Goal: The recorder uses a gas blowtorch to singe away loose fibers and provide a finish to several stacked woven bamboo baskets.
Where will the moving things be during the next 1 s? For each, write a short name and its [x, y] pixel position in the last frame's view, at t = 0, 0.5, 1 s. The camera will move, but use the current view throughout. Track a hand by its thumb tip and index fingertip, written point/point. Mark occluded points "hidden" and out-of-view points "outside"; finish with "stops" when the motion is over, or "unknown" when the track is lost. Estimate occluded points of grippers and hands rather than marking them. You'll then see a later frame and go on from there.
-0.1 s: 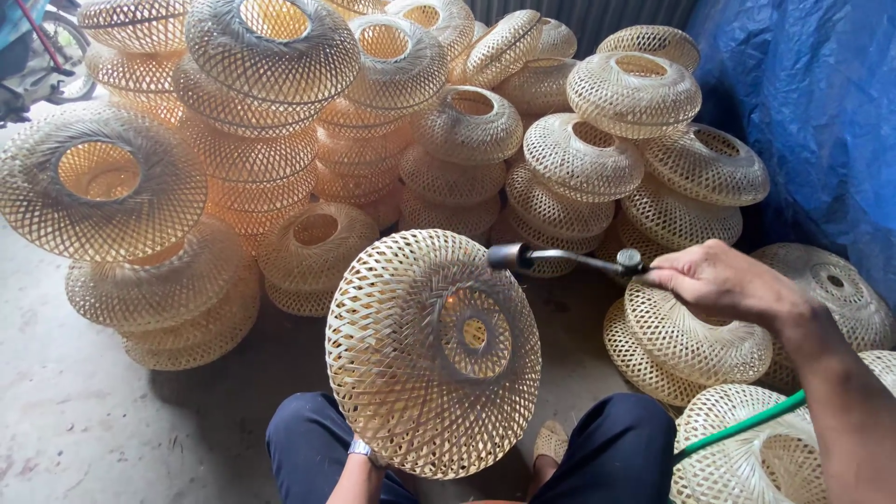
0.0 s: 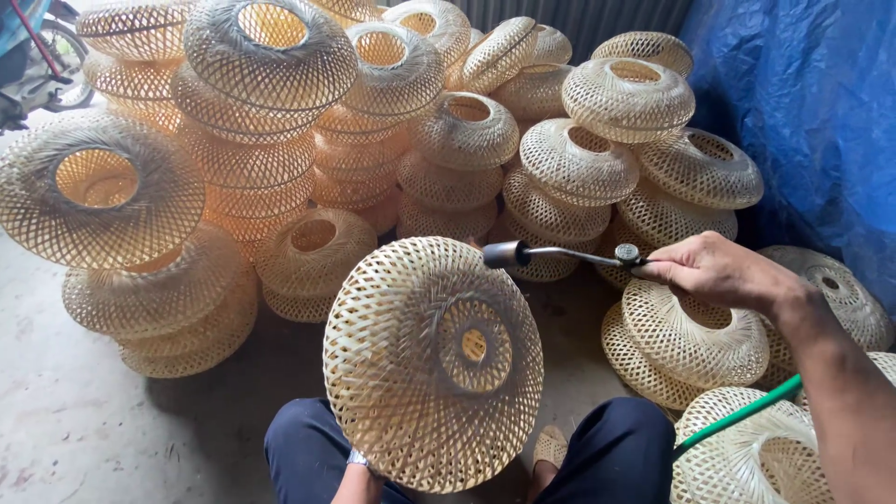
round woven bamboo basket: [433, 364] [423, 364] [415, 355]
gas blowtorch with green hose: [613, 262] [657, 263] [638, 274]
right hand: [645, 266]/[642, 279] [683, 262]/[707, 291] [666, 275]/[690, 308]

